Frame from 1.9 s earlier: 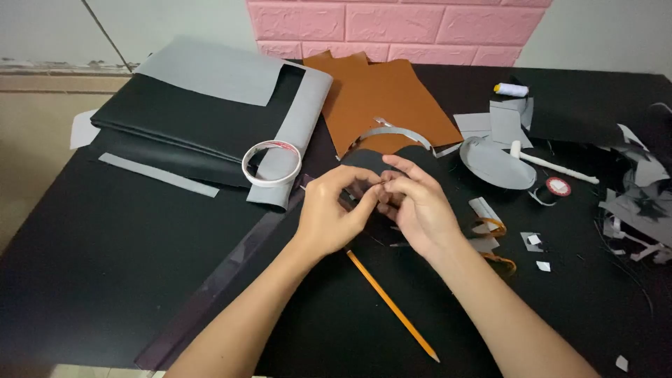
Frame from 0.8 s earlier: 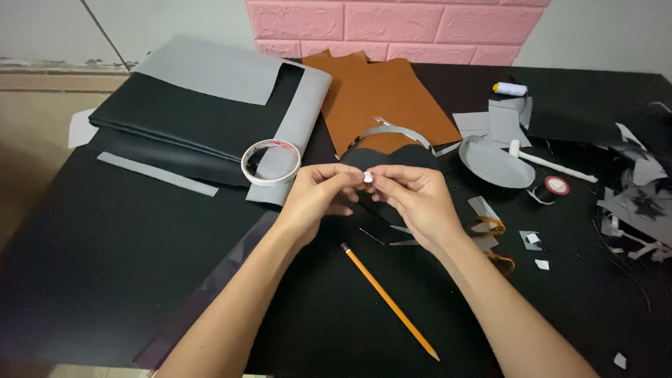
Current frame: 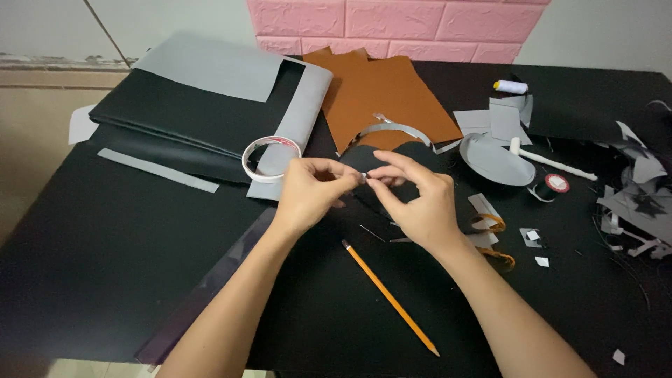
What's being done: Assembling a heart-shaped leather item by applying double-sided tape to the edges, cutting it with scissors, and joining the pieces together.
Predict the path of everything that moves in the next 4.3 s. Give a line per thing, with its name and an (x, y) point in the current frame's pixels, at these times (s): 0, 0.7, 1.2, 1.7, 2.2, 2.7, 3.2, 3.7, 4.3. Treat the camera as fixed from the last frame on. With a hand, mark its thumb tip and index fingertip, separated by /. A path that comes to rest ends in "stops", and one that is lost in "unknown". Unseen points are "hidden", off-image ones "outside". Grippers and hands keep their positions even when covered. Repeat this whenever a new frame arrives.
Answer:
black heart-shaped leather bag with strap: (390, 168) (390, 168) (390, 168) (390, 168) (390, 168) (390, 168) (391, 174) (397, 176) (392, 193)
tiny black and grey leather cutout: (363, 176) (372, 182) (366, 172) (364, 171) (370, 175) (370, 184) (329, 141) (334, 143) (345, 142)
left hand: (362, 179)/(359, 175) (369, 184)/(367, 180) (362, 172)/(360, 169) (362, 171)/(360, 167) (361, 164)/(370, 158) (376, 191)/(374, 179) (330, 142)/(328, 143) (333, 143)/(333, 144) (343, 145)/(337, 139)
right hand: (371, 179)/(371, 152) (379, 185)/(380, 142) (373, 176)/(368, 171) (373, 174)/(362, 173) (375, 178)/(367, 177) (374, 187)/(366, 190) (434, 140)/(440, 154) (429, 155)/(442, 146) (420, 149)/(419, 126)

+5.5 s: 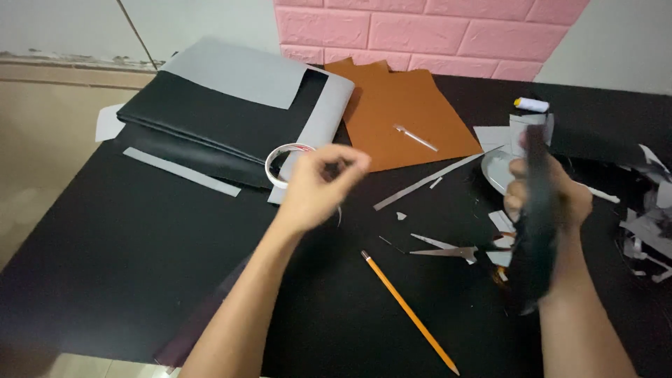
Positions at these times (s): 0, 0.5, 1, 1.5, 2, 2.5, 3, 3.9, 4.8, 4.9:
black heart-shaped leather bag with strap: (536, 226) (510, 213) (491, 218) (405, 248) (401, 252) (396, 245) (393, 259) (397, 264) stops
left hand: (368, 163)/(371, 166) (395, 215)/(401, 209) (388, 212)/(397, 203) (399, 183)/(401, 179) (394, 173)/(394, 172) (378, 185)/(377, 181) (375, 186)/(376, 185) (376, 188)/(378, 185) stops
right hand: (555, 176)/(522, 139) (534, 173)/(510, 140) (515, 176)/(503, 143) (429, 196)/(406, 170) (418, 202)/(401, 162) (415, 201)/(397, 170) (412, 209)/(389, 181) stops

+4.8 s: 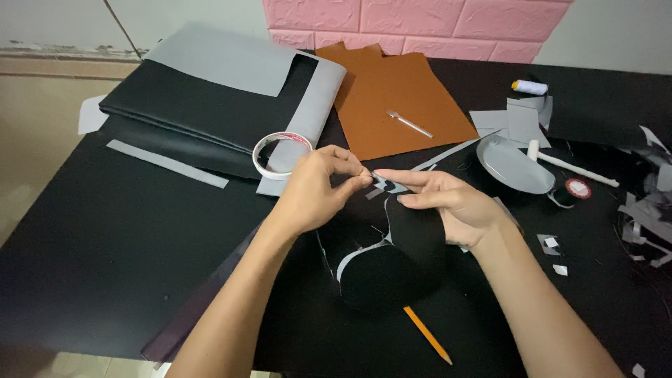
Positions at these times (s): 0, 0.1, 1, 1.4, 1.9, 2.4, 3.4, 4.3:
black heart-shaped leather bag with strap: (388, 255) (388, 256) (388, 259) (389, 258) (389, 258) (395, 254) (397, 248) (398, 230)
tiny black and grey leather cutout: (373, 178) (373, 178) (372, 180) (372, 178) (371, 179) (378, 171) (377, 177) (383, 163)
left hand: (368, 180)/(373, 180) (367, 180)/(372, 179) (365, 182)/(369, 179) (361, 179)/(366, 177) (362, 184)/(367, 180) (352, 156)/(354, 128) (372, 177)/(378, 173) (357, 140)/(367, 136)
right hand: (404, 205)/(381, 175) (405, 204)/(382, 176) (405, 207)/(381, 178) (404, 206)/(382, 176) (402, 206)/(380, 177) (413, 204)/(389, 172) (408, 195)/(383, 158) (416, 186)/(398, 143)

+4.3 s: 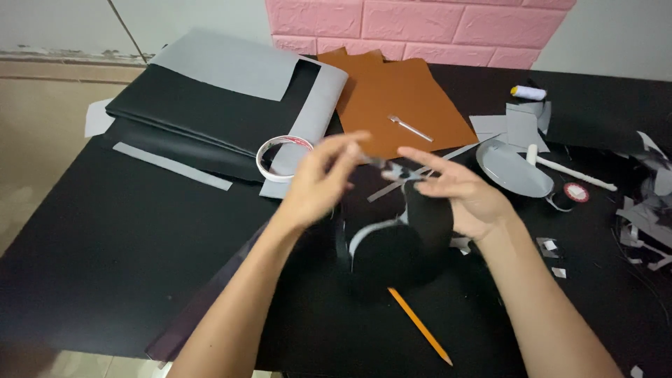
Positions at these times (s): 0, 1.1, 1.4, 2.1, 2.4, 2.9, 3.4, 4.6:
black heart-shaped leather bag with strap: (399, 233) (396, 197) (401, 204) stops
roll of white double-sided tape: (286, 159) (290, 156) (379, 180) (379, 212) (380, 210) (368, 200) (327, 188) (337, 217)
scissors with amber handles: (463, 246) (463, 246) (463, 246) (463, 246) (463, 246) (463, 246) (476, 246) (437, 209)
left hand: (359, 145)/(369, 140) (294, 178)/(294, 172) (350, 196)/(359, 194) (369, 234)/(375, 198) (375, 226)/(380, 180) (376, 221)/(359, 179) (353, 204)/(339, 166) (357, 233)/(357, 186)
right hand: (416, 190)/(399, 148) (393, 183)/(390, 161) (391, 179)/(392, 145) (401, 186)/(383, 169) (400, 183)/(385, 165) (387, 190)/(379, 157) (510, 270)/(483, 227) (451, 236)/(426, 203)

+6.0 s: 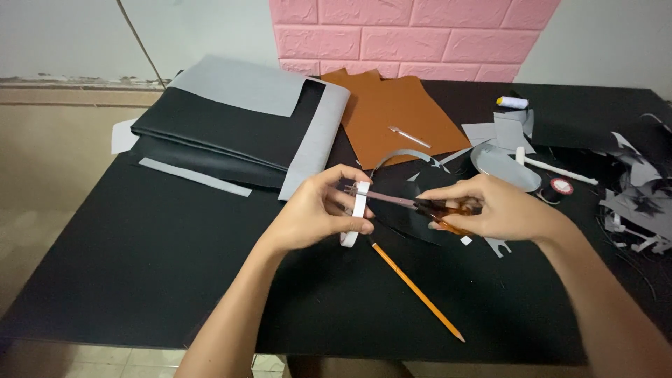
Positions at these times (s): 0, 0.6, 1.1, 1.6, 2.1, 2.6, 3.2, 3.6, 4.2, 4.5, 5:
roll of white double-sided tape: (355, 213) (355, 213) (355, 214) (354, 218) (310, 200) (290, 191) (286, 185) (280, 196) stops
scissors with amber handles: (424, 206) (423, 206) (421, 207) (421, 210) (505, 205) (502, 210) (499, 216) stops
tiny black and grey leather cutout: hidden hidden hidden hidden hidden hidden hidden (378, 188) (412, 175) stops
small white piece of tape: hidden hidden hidden (364, 191) (297, 141) (311, 144) (326, 148) (335, 150) (407, 174) stops
left hand: (370, 229)/(370, 188) (370, 229)/(369, 189) (372, 237)/(373, 192) (371, 243)/(374, 196) (316, 156)/(299, 142) (307, 168)/(295, 144) (306, 165)/(290, 151) (333, 150)/(335, 144) (409, 175)/(393, 141) (404, 179)/(390, 140) (401, 170)/(376, 148)
right hand: (441, 224)/(416, 202) (438, 224)/(414, 200) (445, 223)/(416, 199) (443, 227)/(418, 204) (513, 226)/(514, 203) (458, 224)/(454, 212) (350, 256)/(351, 261) (384, 185)/(379, 181) (418, 176)/(416, 164) stops

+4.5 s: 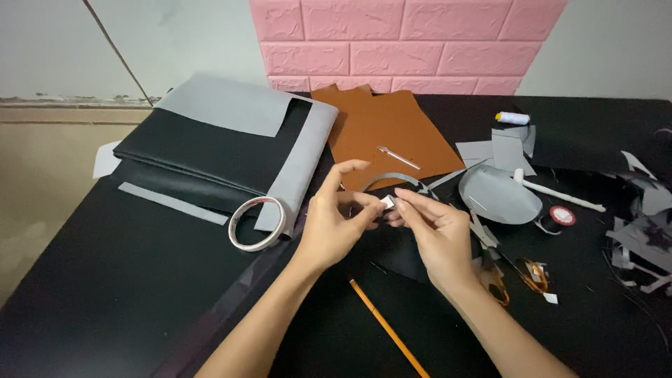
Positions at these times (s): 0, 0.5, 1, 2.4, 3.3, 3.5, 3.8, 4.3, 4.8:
left hand: (383, 209)/(369, 167) (378, 200)/(351, 176) (378, 205)/(350, 185) (379, 207)/(353, 192) (383, 204)/(348, 187) (377, 195)/(381, 193) (383, 202)/(385, 203) (386, 200)/(391, 195) (384, 199)/(386, 196)
right hand: (394, 204)/(394, 188) (399, 204)/(399, 188) (391, 209)/(389, 193) (391, 212)/(388, 198) (385, 215)/(387, 197) (390, 213)/(393, 191) (394, 208)/(387, 194) stops

